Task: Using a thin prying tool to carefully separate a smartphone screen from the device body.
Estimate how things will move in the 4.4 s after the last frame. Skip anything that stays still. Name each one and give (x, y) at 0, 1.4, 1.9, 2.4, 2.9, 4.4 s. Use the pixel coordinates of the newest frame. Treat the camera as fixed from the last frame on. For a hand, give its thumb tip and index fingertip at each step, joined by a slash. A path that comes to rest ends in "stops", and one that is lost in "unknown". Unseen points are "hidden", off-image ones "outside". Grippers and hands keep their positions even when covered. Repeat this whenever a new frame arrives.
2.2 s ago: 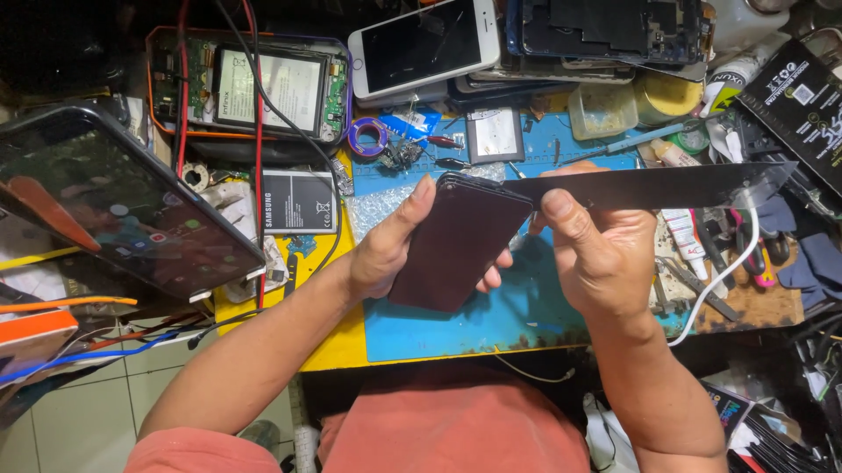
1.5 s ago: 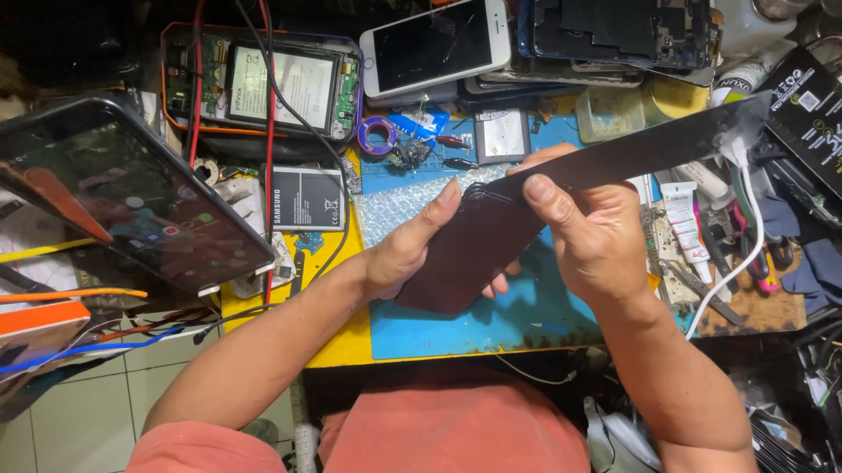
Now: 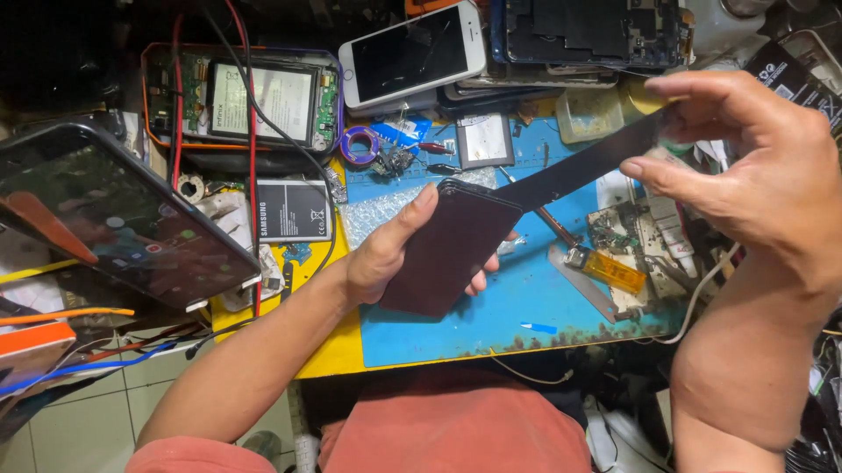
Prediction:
black smartphone: (447, 247) (433, 210) (416, 198) (404, 180) (412, 181) (433, 193)
thin black prying strip with gold pattern: (588, 163) (514, 251) (502, 257) (494, 226) (506, 234) (506, 234)
left hand: (428, 187)/(505, 234) (372, 143)/(480, 169) (351, 135)/(461, 155) (346, 144)/(433, 142) (380, 164)/(413, 152) (437, 193)/(429, 144)
right hand: (626, 166)/(655, 83) (480, 256)/(484, 235) (480, 256)/(479, 235) (480, 231)/(495, 191) (412, 273)/(439, 211) (456, 267)/(460, 218)

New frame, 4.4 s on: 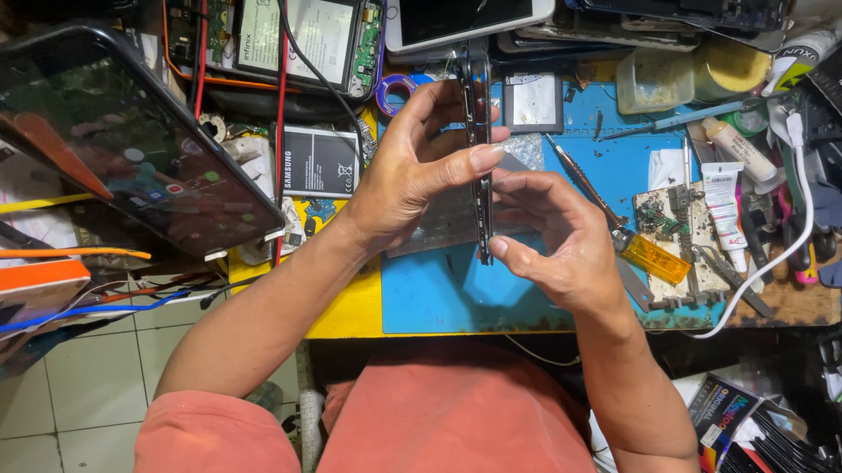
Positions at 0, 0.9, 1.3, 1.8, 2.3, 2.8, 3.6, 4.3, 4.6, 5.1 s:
black smartphone: (479, 155) (455, 135) (459, 135) (468, 147) (471, 147) (471, 143) (494, 136) (487, 134) (485, 139) (489, 147)
left hand: (490, 153)/(481, 98) (462, 118)/(433, 84) (464, 117)/(437, 86) (476, 125)/(458, 96) (475, 122)/(459, 97) (478, 122)/(449, 93) (506, 116)/(463, 94) (496, 120)/(458, 90) (492, 124)/(459, 91) (498, 129)/(470, 97)
right hand: (494, 239)/(502, 186) (494, 223)/(506, 199) (496, 228)/(508, 202) (515, 250)/(517, 223) (528, 245)/(524, 225) (534, 229)/(541, 218) (546, 217)/(563, 220) (536, 223)/(554, 219) (554, 227)/(552, 200) (546, 233)/(544, 202)

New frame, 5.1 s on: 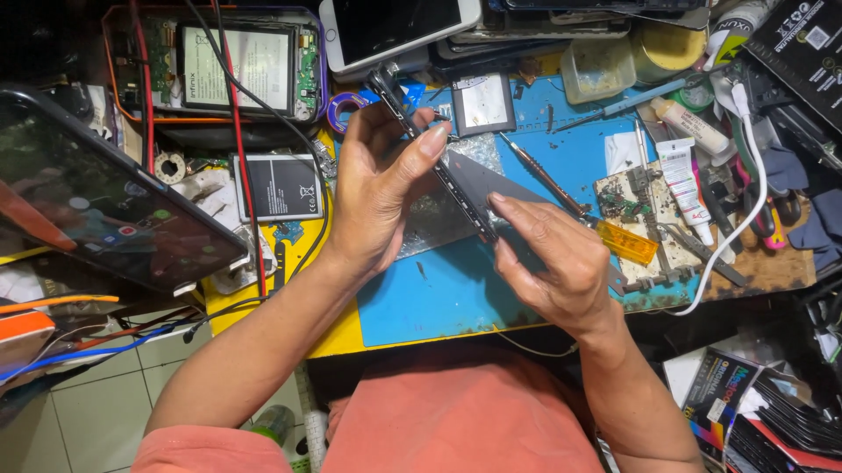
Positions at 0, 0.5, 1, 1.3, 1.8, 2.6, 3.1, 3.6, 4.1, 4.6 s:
black smartphone: (434, 155) (429, 153) (422, 147) (426, 152) (418, 146) (419, 150) (439, 166) (481, 219) (495, 158) (462, 170)
thin black prying strip with gold pattern: (489, 185) (523, 208) (530, 202) (538, 188) (589, 303) (565, 340) (552, 198) (575, 125) (636, 109) (606, 156)
left hand: (436, 138)/(410, 110) (431, 137)/(405, 103) (422, 136)/(397, 101) (418, 137)/(407, 105) (387, 113)/(416, 110) (394, 121)/(414, 107) (451, 214)/(445, 102) (466, 270)/(500, 154) (482, 204)/(450, 116) (505, 209)/(435, 88)
right hand: (504, 232)/(495, 202) (544, 204)/(539, 175) (519, 218)/(538, 174) (541, 207)/(547, 189) (544, 261)/(575, 270) (509, 298)/(544, 295) (546, 223)/(571, 215) (510, 202)/(519, 142) (534, 168)/(558, 144) (570, 209)/(571, 158)

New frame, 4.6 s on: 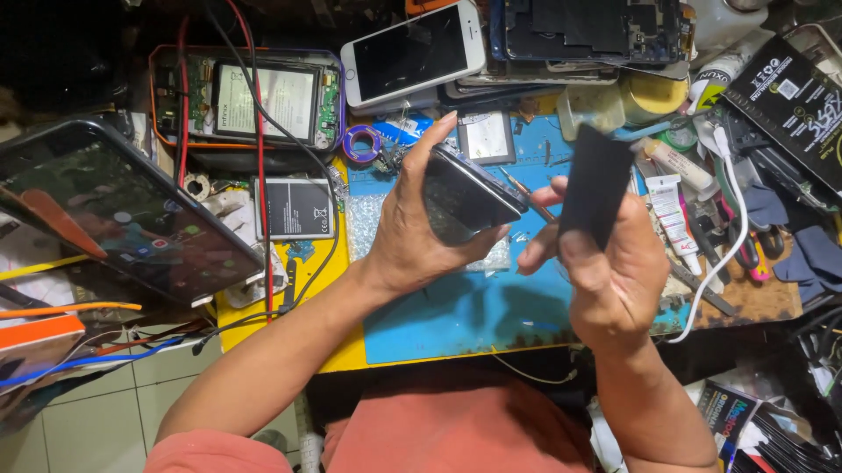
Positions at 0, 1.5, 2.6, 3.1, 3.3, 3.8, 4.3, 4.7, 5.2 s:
black smartphone: (466, 197) (457, 203) (433, 167) (429, 168) (434, 174) (440, 183) (448, 188) stops
thin black prying strip with gold pattern: (595, 188) (534, 269) (508, 256) (517, 247) (525, 250) (516, 247) (516, 250) stops
left hand: (504, 233)/(443, 124) (506, 245)/(433, 118) (485, 190)/(421, 85) (480, 198)/(418, 92) (489, 205)/(414, 87) (494, 212)/(428, 99) (503, 208)/(441, 115) (505, 207)/(438, 110) (508, 214)/(439, 106)
right hand: (563, 234)/(564, 189) (508, 241)/(505, 237) (489, 228)/(487, 217) (504, 235)/(502, 220) (500, 231)/(510, 220) (492, 223)/(499, 218) (498, 231)/(504, 227) stops

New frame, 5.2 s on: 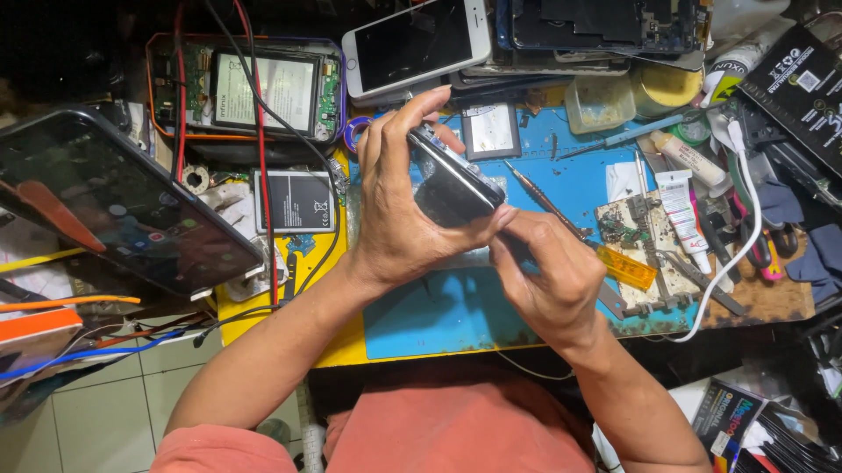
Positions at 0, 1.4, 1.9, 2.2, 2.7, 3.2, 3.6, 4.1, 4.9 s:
black smartphone: (454, 180) (455, 180) (454, 178) (461, 180) (490, 165) (542, 182) (535, 185) (522, 175) (512, 163)
thin black prying strip with gold pattern: (518, 251) (520, 258) (539, 256) (549, 253) (527, 201) (517, 143) (514, 147) (520, 117) (466, 155)
left hand: (512, 210)/(441, 97) (513, 208)/(443, 99) (513, 206)/(449, 103) (511, 227)/(436, 87) (504, 198)/(413, 71) (490, 245)/(532, 237) (487, 230)/(514, 250) (454, 174)/(520, 229) (443, 169)/(513, 214)
right hand: (502, 227)/(502, 223) (502, 233)/(500, 228) (517, 233)/(522, 227) (517, 227)/(525, 217) (514, 198)/(519, 193) (581, 196)/(597, 215) (600, 182)/(599, 196) (598, 179)/(609, 175) (565, 197)/(568, 187)

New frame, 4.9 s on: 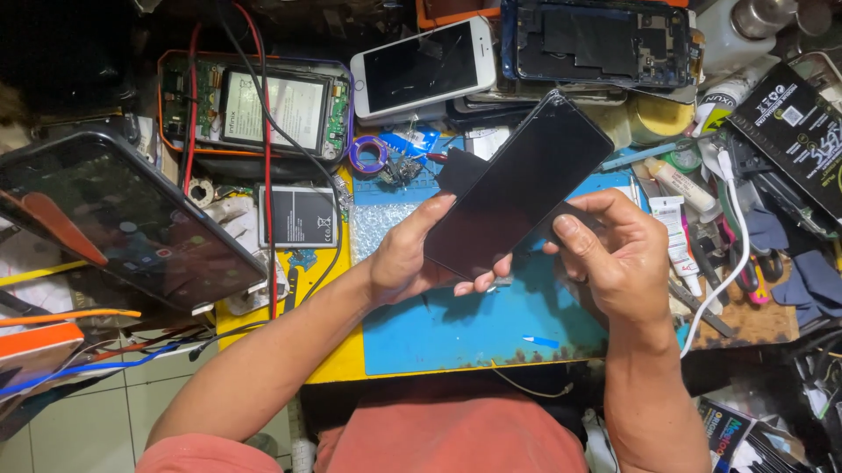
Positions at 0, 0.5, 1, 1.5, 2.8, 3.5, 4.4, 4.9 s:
black smartphone: (518, 188) (525, 196) (529, 207) (531, 208) (511, 177) (510, 184) stops
thin black prying strip with gold pattern: (471, 176) (525, 131) (609, 122) (594, 116) (448, 177) (447, 180) (544, 219) (536, 232)
left hand: (451, 191)/(518, 237) (450, 193)/(522, 246) (461, 205)/(524, 243) (462, 201)/(528, 243) (446, 193)/(509, 234) (447, 198)/(508, 239) (443, 185)/(518, 232) (448, 202)/(512, 244)
right hand: (566, 220)/(569, 210) (604, 201)/(606, 189) (649, 189)/(651, 172) (646, 195)/(656, 157) (547, 226)/(558, 200) (542, 226)/(550, 208) (555, 223)/(560, 203) (557, 224)/(562, 197)

